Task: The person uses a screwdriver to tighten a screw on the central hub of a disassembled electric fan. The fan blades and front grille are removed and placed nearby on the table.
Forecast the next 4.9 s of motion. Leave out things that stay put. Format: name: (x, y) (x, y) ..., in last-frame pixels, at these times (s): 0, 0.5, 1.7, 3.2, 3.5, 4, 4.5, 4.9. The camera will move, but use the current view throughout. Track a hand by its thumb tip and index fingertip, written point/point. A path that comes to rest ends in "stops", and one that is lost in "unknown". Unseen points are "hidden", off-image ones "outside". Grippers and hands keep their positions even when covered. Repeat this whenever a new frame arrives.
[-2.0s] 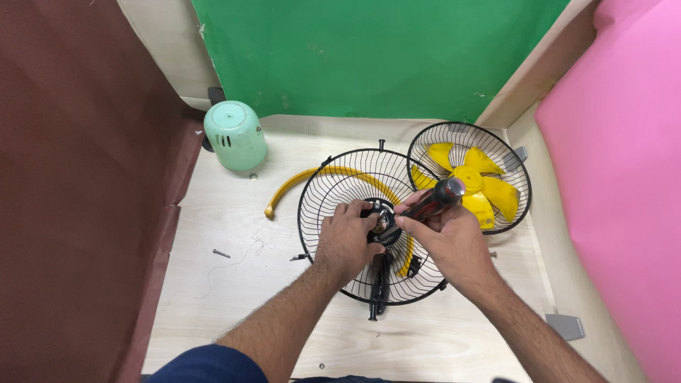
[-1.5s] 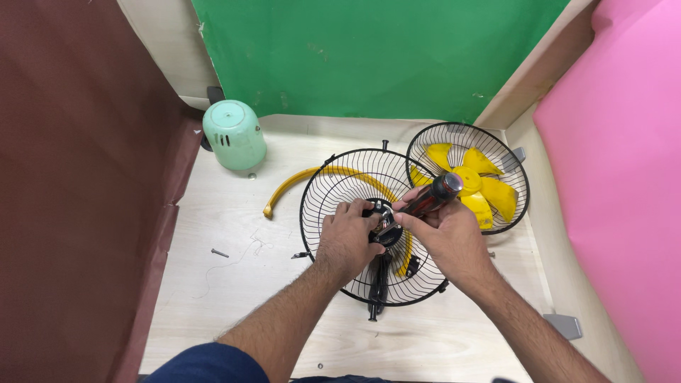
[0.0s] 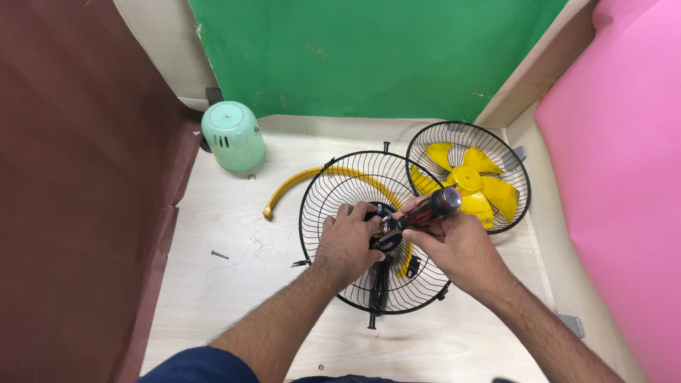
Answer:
red and black screwdriver: (425, 212) (422, 215) (438, 185) (420, 170) (420, 170) (425, 167) (419, 160) (428, 164)
right hand: (407, 234)/(407, 214) (403, 236)/(407, 217) (420, 198)/(423, 184) (408, 191)/(402, 179) (408, 190)/(404, 179) (402, 184)/(424, 189) (405, 185)/(400, 173) (407, 186)/(427, 183)

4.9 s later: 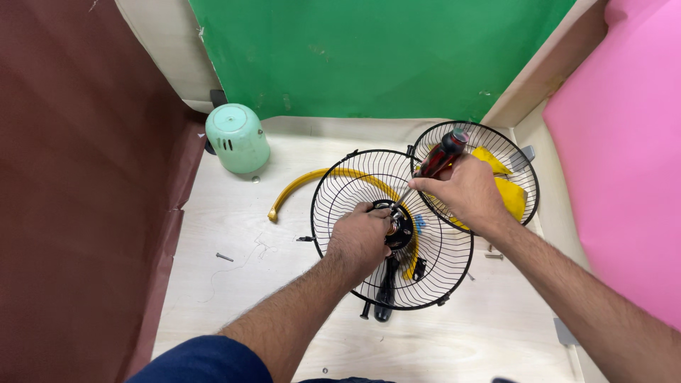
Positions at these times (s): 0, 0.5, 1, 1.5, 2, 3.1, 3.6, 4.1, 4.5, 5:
red and black screwdriver: (433, 164) (420, 168) (424, 164) (433, 168) (470, 195) (453, 208) (445, 207) (443, 206) (437, 209) (445, 203)
left hand: (385, 255)/(382, 228) (383, 256)/(380, 230) (381, 256)/(380, 227) (382, 257)/(380, 227) (398, 255)/(374, 219) (399, 249)/(391, 231) (398, 253)/(392, 226) (396, 254)/(391, 223) (393, 256)/(391, 227) (393, 251)/(388, 214)
right hand: (412, 187)/(432, 183) (411, 193)/(404, 177) (407, 187)/(416, 170) (408, 188)/(431, 186) (442, 207)/(453, 196) (431, 219)/(437, 205) (423, 225)/(423, 212) (422, 226)/(433, 211) (411, 224)/(422, 210) (434, 228)/(435, 208)

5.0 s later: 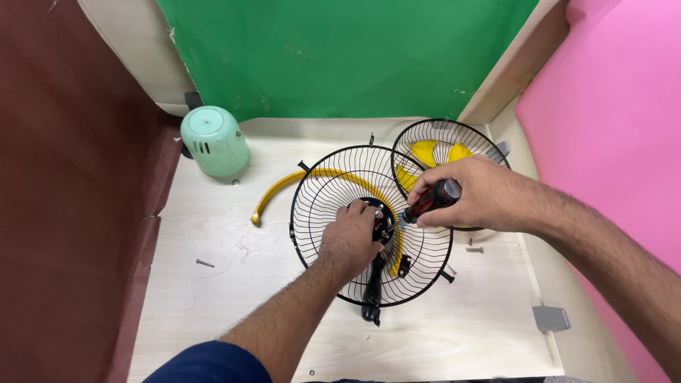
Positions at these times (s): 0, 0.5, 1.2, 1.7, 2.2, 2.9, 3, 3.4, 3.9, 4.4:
red and black screwdriver: (427, 202) (410, 220) (419, 221) (414, 218) (413, 215) (413, 210) (416, 209) (418, 209) (415, 211) (420, 211)
left hand: (378, 251)/(372, 214) (379, 250)/(369, 214) (375, 250)/(386, 217) (380, 251)/(370, 216) (380, 249)/(371, 214) (384, 247)/(372, 210) (384, 247)/(372, 209) (382, 249)/(373, 212) stops
right hand: (417, 227)/(418, 207) (432, 220)/(427, 213) (420, 230)/(441, 220) (430, 224)/(426, 216) (416, 227)/(426, 211) (429, 216)/(436, 203) (427, 216)/(437, 203) (429, 212)/(448, 209) (432, 222)/(447, 202) (434, 217)/(457, 212)

